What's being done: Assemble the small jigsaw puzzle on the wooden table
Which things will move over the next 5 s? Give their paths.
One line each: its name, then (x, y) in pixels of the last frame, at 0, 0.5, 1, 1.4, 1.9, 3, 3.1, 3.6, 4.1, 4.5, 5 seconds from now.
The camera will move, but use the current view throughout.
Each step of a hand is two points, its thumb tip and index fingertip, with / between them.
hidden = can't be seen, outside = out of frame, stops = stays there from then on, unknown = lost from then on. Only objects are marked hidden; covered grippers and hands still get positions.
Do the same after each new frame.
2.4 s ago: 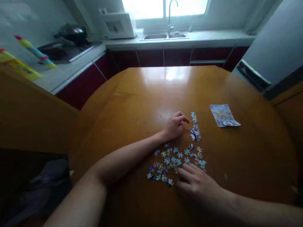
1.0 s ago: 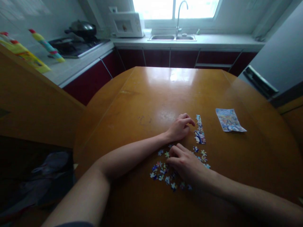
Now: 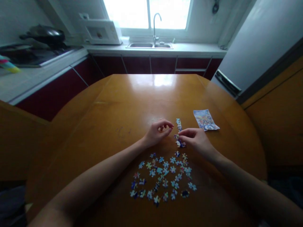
small pastel jigsaw piece: (177, 136) (177, 133) (162, 142) (160, 145) stops
left hand: (172, 128)/(173, 127) (175, 134)/(175, 133) (160, 143)/(160, 143) (154, 142)/(155, 140) (142, 163)/(141, 163) (133, 174)/(131, 177) (131, 165)/(130, 171) (132, 169)/(133, 173) (137, 168)/(132, 168) (138, 166)/(137, 165) (138, 167)/(136, 169)
right hand: (178, 137)/(177, 136) (188, 128)/(186, 127) (196, 126)/(191, 125) (193, 129)/(190, 128) (192, 130)/(188, 130) stops

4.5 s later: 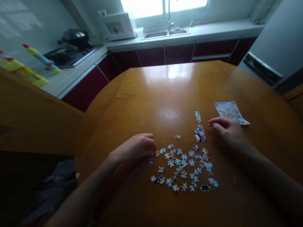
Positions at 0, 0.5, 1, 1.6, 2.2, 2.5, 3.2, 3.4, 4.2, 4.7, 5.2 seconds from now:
small blue-purple jigsaw piece: (171, 146) (171, 146) (171, 146) (171, 146) (171, 146) (172, 144) (187, 127) (192, 124) (184, 132) (182, 140) (182, 140)
left hand: (156, 154)/(155, 153) (156, 155)/(154, 156) (155, 156)/(155, 157) (167, 158)/(165, 157) (173, 151)/(172, 151) (170, 148)/(172, 148) (187, 128)/(184, 128) (192, 123)/(188, 125) (184, 133)/(183, 133) (180, 127)/(176, 129) (178, 135)/(178, 135)

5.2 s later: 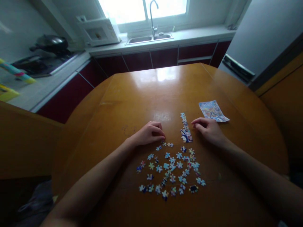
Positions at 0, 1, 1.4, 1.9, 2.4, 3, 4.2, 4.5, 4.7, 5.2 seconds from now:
left hand: (165, 139)/(165, 139) (164, 137)/(163, 137) (165, 134)/(163, 137) stops
right hand: (195, 124)/(191, 125) (196, 123)/(192, 123) (193, 137)/(190, 140) (197, 151)/(192, 153) (200, 150)/(196, 153) (197, 153)/(192, 157) (190, 168)/(192, 164) (191, 160)/(190, 164) (191, 160)/(191, 160) (192, 155)/(191, 159)

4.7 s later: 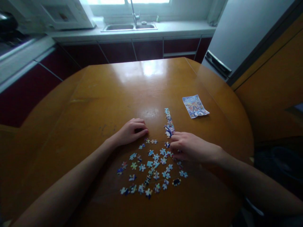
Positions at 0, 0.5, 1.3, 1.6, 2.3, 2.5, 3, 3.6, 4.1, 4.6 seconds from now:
left hand: (148, 131)/(146, 134) (148, 131)/(146, 135) (149, 131)/(146, 135) (149, 131)/(146, 135) (149, 131)/(147, 135) (149, 131)/(147, 134) (149, 131)/(147, 135) (149, 131)/(147, 134) (149, 131)/(147, 134) (156, 129)/(163, 127)
right hand: (174, 156)/(175, 156) (175, 151)/(174, 155) (175, 147)/(177, 151) (172, 156)/(173, 160) (168, 164)/(171, 167) (169, 152)/(169, 154) (168, 150)/(167, 152) (167, 150)/(168, 153) (179, 122)/(176, 121) (181, 115)/(176, 114)

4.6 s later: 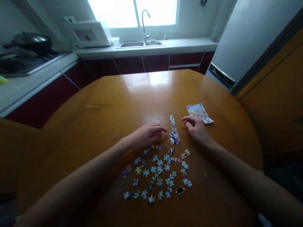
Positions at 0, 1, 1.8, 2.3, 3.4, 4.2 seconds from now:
left hand: (161, 134)/(167, 133) (162, 133)/(170, 132) (162, 132)/(169, 132) (160, 128)/(166, 131) stops
right hand: (186, 122)/(181, 121) (182, 125)/(178, 125) (183, 126)/(179, 126) (183, 126)/(179, 125) (169, 156)/(167, 159) (172, 166)/(166, 171)

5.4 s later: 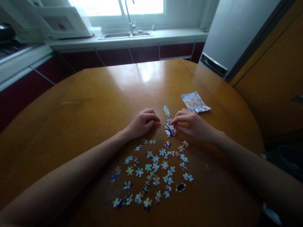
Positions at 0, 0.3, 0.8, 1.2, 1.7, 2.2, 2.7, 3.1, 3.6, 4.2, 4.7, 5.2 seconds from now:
small blue-white jigsaw piece: (139, 198) (139, 198) (139, 198) (139, 198) (139, 198) (139, 198) (139, 198) (139, 198) (136, 207) (165, 121) (164, 122) (164, 124)
left hand: (154, 120)/(160, 123) (155, 120)/(160, 123) (155, 119)/(161, 124) (154, 120)/(160, 123) (154, 120)/(160, 124) (153, 121)/(160, 124) (154, 121)/(161, 124) (155, 121)/(161, 125) (154, 122)/(161, 125) (158, 119)/(162, 118) (165, 129)/(164, 124) (165, 131)/(161, 125)
right hand: (174, 127)/(171, 128) (175, 126)/(172, 128) (175, 126)/(173, 128) (174, 127)/(172, 129) (172, 137)/(170, 139) (161, 211)/(164, 194) (159, 211)/(159, 201) (150, 207)/(150, 203) (137, 207)/(142, 207) (165, 124)/(165, 122) (165, 121)/(164, 123) (165, 123)/(164, 120)

